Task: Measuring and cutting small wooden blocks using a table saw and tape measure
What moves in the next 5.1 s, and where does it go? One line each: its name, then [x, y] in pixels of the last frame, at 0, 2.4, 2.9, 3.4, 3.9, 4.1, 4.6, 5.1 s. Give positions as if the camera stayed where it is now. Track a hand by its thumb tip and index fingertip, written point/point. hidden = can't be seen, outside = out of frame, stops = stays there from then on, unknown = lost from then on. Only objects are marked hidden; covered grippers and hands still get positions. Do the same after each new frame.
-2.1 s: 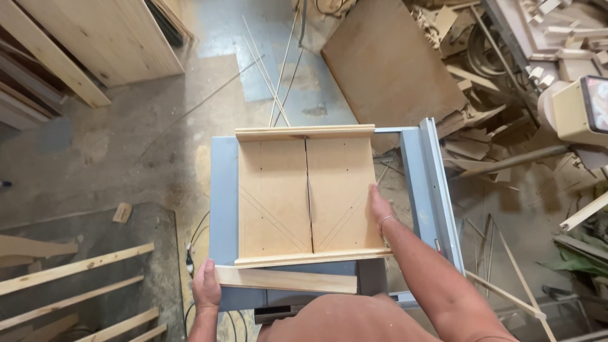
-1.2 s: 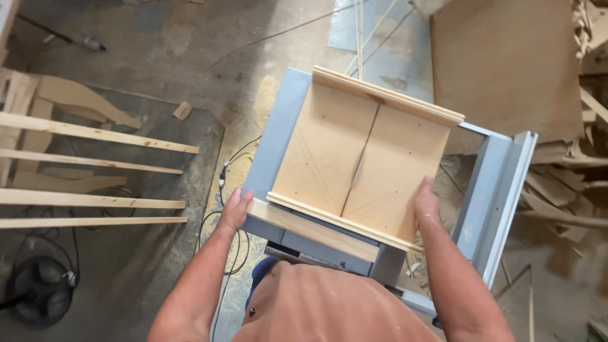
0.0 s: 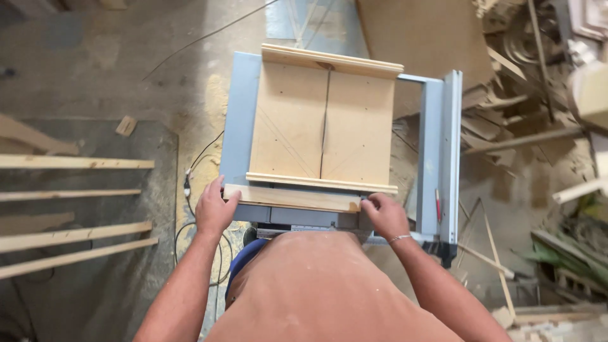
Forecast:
yellow and black tape measure: hidden outside outside [53, 255] [185, 212] [213, 216] [240, 211] [194, 205]
red pencil: [438, 204] [438, 204] [438, 204] [438, 204] [430, 193] [415, 198] [397, 203] [377, 208]
left hand: [237, 192]/[223, 179] outside unknown

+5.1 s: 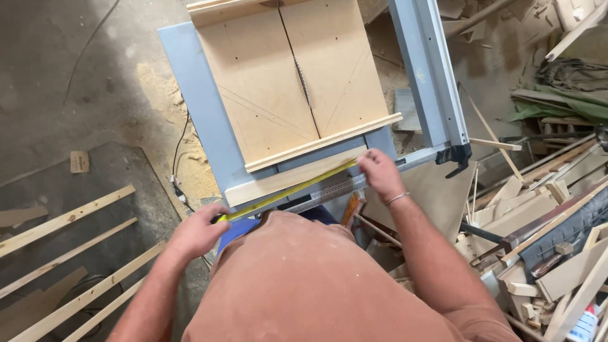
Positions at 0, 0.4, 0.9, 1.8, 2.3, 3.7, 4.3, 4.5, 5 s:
yellow and black tape measure: [219, 220] [203, 222] [209, 216] [210, 218] [212, 223] stops
red pencil: [390, 136] [377, 147] [373, 149] [326, 171] [239, 186] stops
left hand: [232, 224]/[233, 212] [219, 207]/[219, 208] [229, 197]/[228, 203] [222, 201]/[226, 202] stops
right hand: [354, 161]/[356, 167] [367, 149]/[372, 155] [364, 151]/[366, 149] [332, 153]/[316, 157] [232, 190]/[231, 191] stops

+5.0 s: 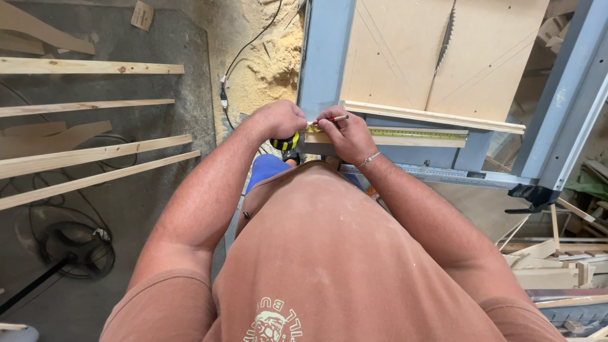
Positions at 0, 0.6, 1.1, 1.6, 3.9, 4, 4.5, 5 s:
plain pale wooden board: [387, 139] [387, 139] [387, 139] [387, 139] [383, 141] [383, 140] [484, 119] [484, 109]
yellow and black tape measure: [284, 142] [285, 142] [286, 143] [282, 176] hidden hidden hidden hidden
red pencil: [332, 120] [331, 120] [383, 143] hidden hidden hidden hidden hidden
left hand: [304, 128]/[304, 133] [305, 128]/[304, 132] [310, 131]/[306, 137] [307, 157]/[301, 159] unknown
right hand: [320, 119]/[318, 119] [320, 118]/[318, 118] [368, 141]/[362, 140] [379, 163]/[375, 182] [374, 163]/[387, 139] [373, 158]/[381, 134] [471, 132]/[482, 109] [481, 109]/[480, 98]

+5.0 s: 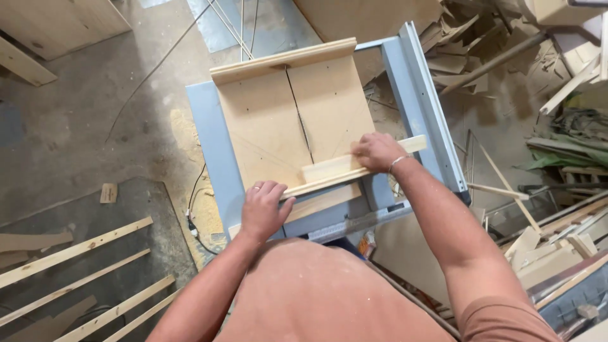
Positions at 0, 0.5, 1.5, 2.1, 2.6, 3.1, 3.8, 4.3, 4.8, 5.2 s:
plywood crosscut sled: [297, 119] [300, 118] [300, 124] [304, 117] [304, 117] [304, 117] [304, 117] [304, 117] [304, 111] [302, 105]
plain pale wooden board: [364, 159] [373, 153] [376, 158] [364, 164] [347, 172] [358, 164] [372, 154] [381, 155] [380, 145] [377, 141]
left hand: [290, 201]/[285, 191] [321, 187]/[310, 171] [322, 205]/[315, 186] [278, 242]/[272, 245] [277, 232]/[266, 229] [281, 221]/[286, 218] [272, 246]/[273, 233] [264, 217]/[252, 211] [299, 185]/[288, 179] [296, 184]/[287, 177]
right hand: [356, 161]/[352, 154] [349, 183]/[339, 159] [345, 181]/[343, 158] [345, 185]/[339, 163] [347, 188]/[343, 167] [350, 186]/[346, 162] [351, 175]/[348, 152] [351, 180]/[349, 156] [349, 169]/[346, 146] [348, 166]/[345, 144]

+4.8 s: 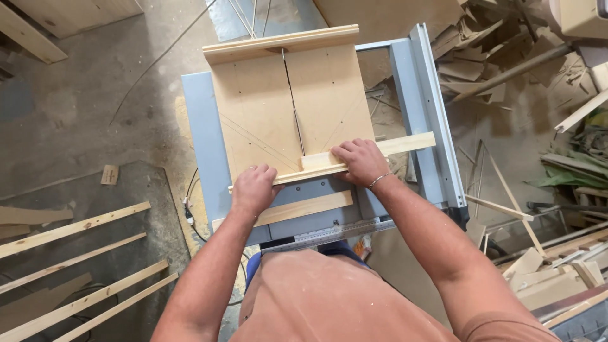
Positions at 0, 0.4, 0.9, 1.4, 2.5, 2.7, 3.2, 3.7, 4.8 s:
plywood crosscut sled: [293, 109] [291, 103] [290, 93] [289, 87] [296, 119] [297, 121] [296, 119] [296, 119] [299, 139]
plain pale wooden board: [369, 152] [367, 147] [364, 136] [363, 127] [373, 161] [374, 163] [374, 162] [373, 161] [380, 180]
wooden board with a dark knot: [285, 212] [285, 212] [285, 212] [285, 212] [285, 212] [285, 212] [285, 212] [282, 208] [332, 223]
small wooden offcut block: hidden hidden hidden hidden [302, 175] [304, 172] [212, 172] [218, 177] [218, 177]
left hand: [280, 187]/[269, 179] [278, 185]/[268, 177] [275, 174]/[266, 166] [274, 167]/[265, 158] [296, 184]/[276, 188] [305, 176]/[294, 183] [218, 178]/[215, 181] [248, 225]/[237, 213] [296, 244]/[294, 222]
right hand: [334, 175]/[333, 150] [333, 171]/[332, 148] [330, 161]/[330, 137] [329, 153]/[328, 128] [336, 185]/[335, 161] [337, 188]/[336, 163] [336, 187]/[336, 162] [339, 189]/[337, 161] [356, 186]/[348, 183]

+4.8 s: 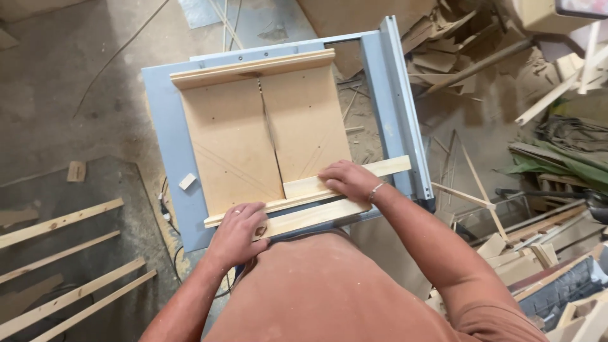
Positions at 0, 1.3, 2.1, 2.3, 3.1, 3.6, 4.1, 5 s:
plain pale wooden board: [348, 177] [299, 171] [279, 177] [290, 173] [316, 165] [316, 165] [315, 166] [314, 171]
wooden board with a dark knot: [304, 219] [279, 191] [285, 193] [294, 189] [319, 183] [318, 181] [315, 182] [310, 188]
left hand: [267, 243]/[264, 221] [210, 198]/[209, 197] [215, 194]/[215, 195] [226, 190]/[227, 194] [253, 190]/[252, 197] [250, 201]/[243, 189] [256, 189]/[249, 175] [257, 191]/[251, 177]
right hand: [325, 184]/[318, 180] [319, 167]/[327, 161] [348, 165]/[349, 171] [357, 161]/[360, 166] [384, 157]/[387, 164] [382, 173]/[388, 159] [384, 167]/[378, 155] [368, 172]/[353, 150]

